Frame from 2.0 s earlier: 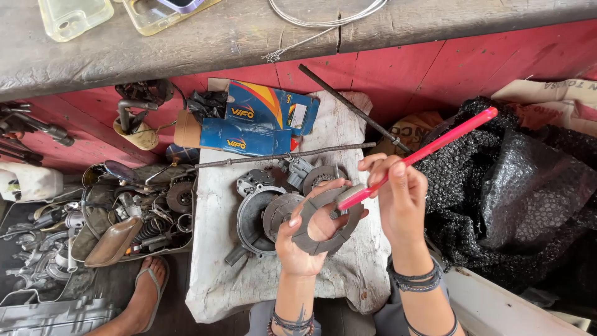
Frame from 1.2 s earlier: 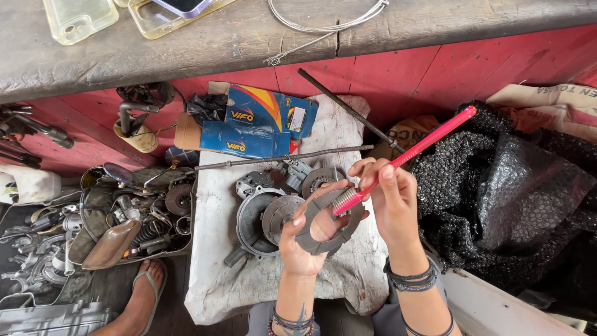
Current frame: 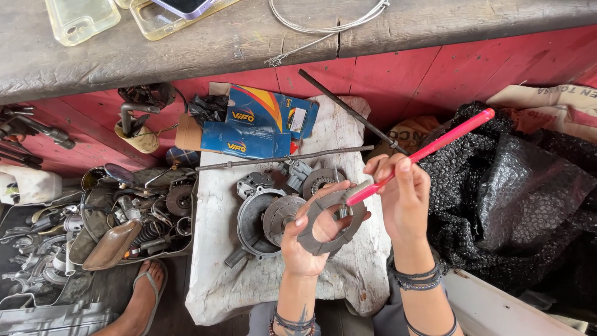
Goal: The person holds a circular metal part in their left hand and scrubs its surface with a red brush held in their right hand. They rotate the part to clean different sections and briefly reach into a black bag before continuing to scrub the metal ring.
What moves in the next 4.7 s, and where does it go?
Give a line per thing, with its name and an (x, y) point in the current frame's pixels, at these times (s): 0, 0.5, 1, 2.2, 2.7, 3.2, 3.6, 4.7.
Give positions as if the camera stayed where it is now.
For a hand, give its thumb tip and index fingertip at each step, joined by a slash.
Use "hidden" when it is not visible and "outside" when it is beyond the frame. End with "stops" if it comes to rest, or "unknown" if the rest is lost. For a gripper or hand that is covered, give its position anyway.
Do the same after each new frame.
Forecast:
red toothbrush: (420, 155) (424, 154) (428, 154) (406, 160) (412, 160) (421, 157) stops
left hand: (308, 216)/(347, 184) (307, 215)/(347, 185) (307, 216)/(345, 185) (307, 215)/(347, 184) (310, 215)/(349, 184) (313, 215)/(350, 185) (311, 215)/(347, 185) (321, 214)/(353, 187)
right hand: (405, 161)/(382, 185) (409, 161)/(386, 185) (412, 161)/(388, 185) (384, 170)/(365, 190) (394, 167)/(372, 186) (404, 163)/(381, 184) (402, 163)/(380, 187) (398, 168)/(376, 188)

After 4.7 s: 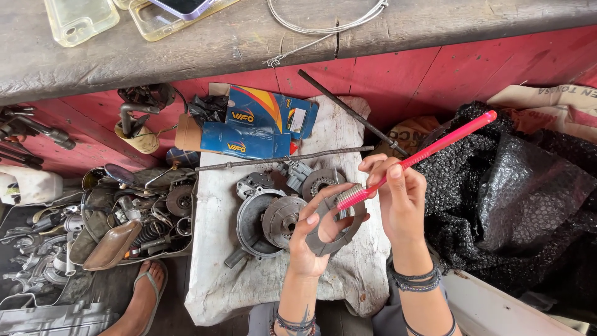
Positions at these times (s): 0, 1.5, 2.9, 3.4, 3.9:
red toothbrush: (417, 159) (406, 169) (407, 169) (402, 171) (418, 167)
right hand: (396, 168)/(374, 188) (373, 190)/(353, 204) (375, 187)/(355, 204) (369, 191)/(352, 207) (390, 178)/(366, 195)

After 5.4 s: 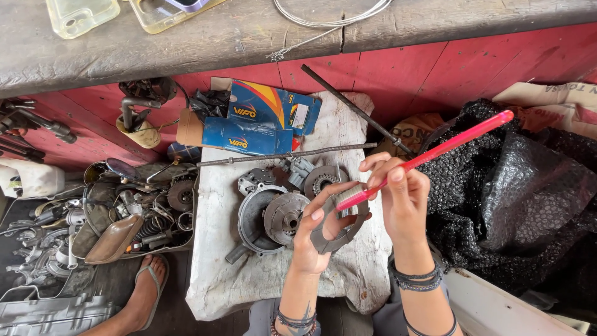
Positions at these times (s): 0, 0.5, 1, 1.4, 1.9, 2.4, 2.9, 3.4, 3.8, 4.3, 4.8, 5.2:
red toothbrush: (424, 159) (417, 158) (419, 159) (413, 160) (413, 160) (409, 161) (414, 160) (412, 160) (422, 157) (422, 157) (423, 156) (416, 157)
right hand: (397, 169)/(372, 189) (387, 171)/(364, 192) (392, 171)/(367, 190) (384, 173)/(361, 194) (384, 173)/(361, 195) (380, 175)/(359, 197) (386, 173)/(363, 194) (385, 174)/(362, 195) (396, 169)/(370, 190) (397, 168)/(372, 189) (398, 167)/(373, 188) (389, 170)/(366, 192)

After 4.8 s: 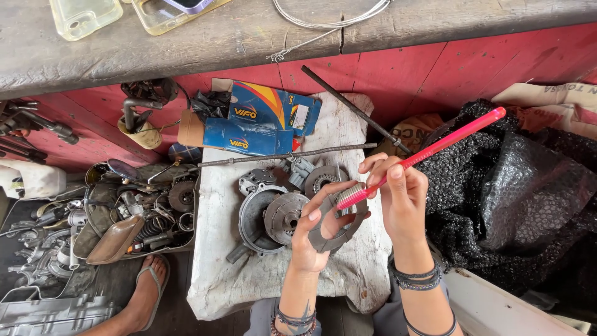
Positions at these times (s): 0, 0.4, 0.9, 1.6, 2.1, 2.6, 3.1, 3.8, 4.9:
left hand: (322, 216)/(357, 185) (323, 214)/(357, 184) (321, 214)/(356, 185) (321, 215)/(355, 184) (321, 215)/(356, 185) (320, 212)/(355, 181) (320, 213)/(354, 181) (310, 215)/(344, 176) (312, 215)/(349, 178)

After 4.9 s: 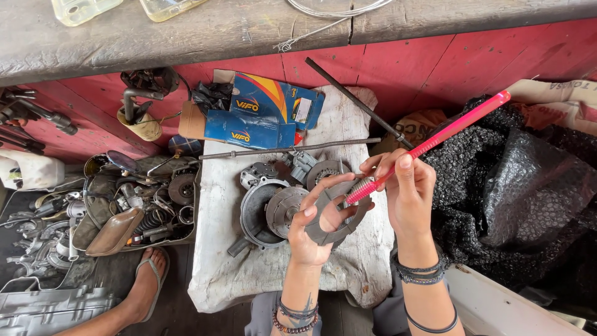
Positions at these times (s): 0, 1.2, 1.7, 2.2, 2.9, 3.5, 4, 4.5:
gray metal clutch ring: (337, 213) (334, 213) (339, 218) (329, 222) (340, 247) (357, 212) (322, 197) (318, 222)
red toothbrush: (427, 147) (424, 146) (442, 154) (438, 173) (538, 196) (463, 240) (385, 232) (385, 249)
left hand: (317, 210)/(355, 172) (313, 209)/(355, 173) (306, 211)/(353, 175) (285, 214)/(322, 176) (288, 247)/(328, 191) (307, 203)/(346, 156) (270, 191)/(307, 147) (271, 214)/(312, 177)
right hand: (406, 156)/(379, 179) (402, 156)/(376, 179) (420, 163)/(390, 184) (409, 187)/(386, 210) (485, 203)/(451, 210) (483, 236)/(459, 194) (376, 227)/(373, 218) (375, 240)/(370, 240)

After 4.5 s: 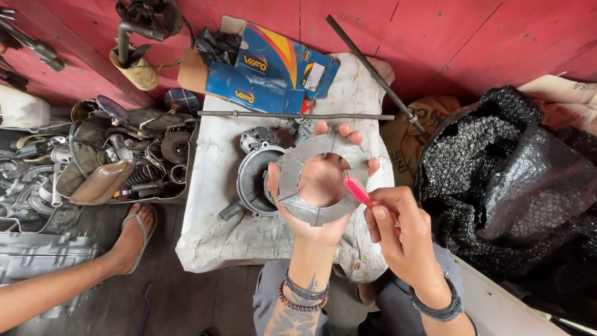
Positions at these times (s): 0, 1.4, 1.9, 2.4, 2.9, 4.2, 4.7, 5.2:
gray metal clutch ring: (323, 179) (335, 185) (337, 189) (341, 193) (333, 187) (346, 192) (360, 196) (356, 195)
red toothbrush: (387, 217) (382, 249) (388, 259) (392, 263) (392, 270) (395, 277) (392, 273) (396, 280)
left hand: (274, 165)/(323, 130) (298, 176)/(337, 142) (308, 178)/(344, 154) (316, 180)/(351, 156) (304, 170)/(336, 149) (334, 182)/(355, 153) (354, 187)/(375, 157) (347, 184)/(371, 157)
right hand: (378, 206)/(372, 206) (370, 222)/(363, 191) (368, 227)/(362, 202) (366, 228)/(365, 206) (364, 234)/(358, 214) (366, 239)/(362, 220) (367, 236)/(366, 219) (364, 241)/(360, 221)

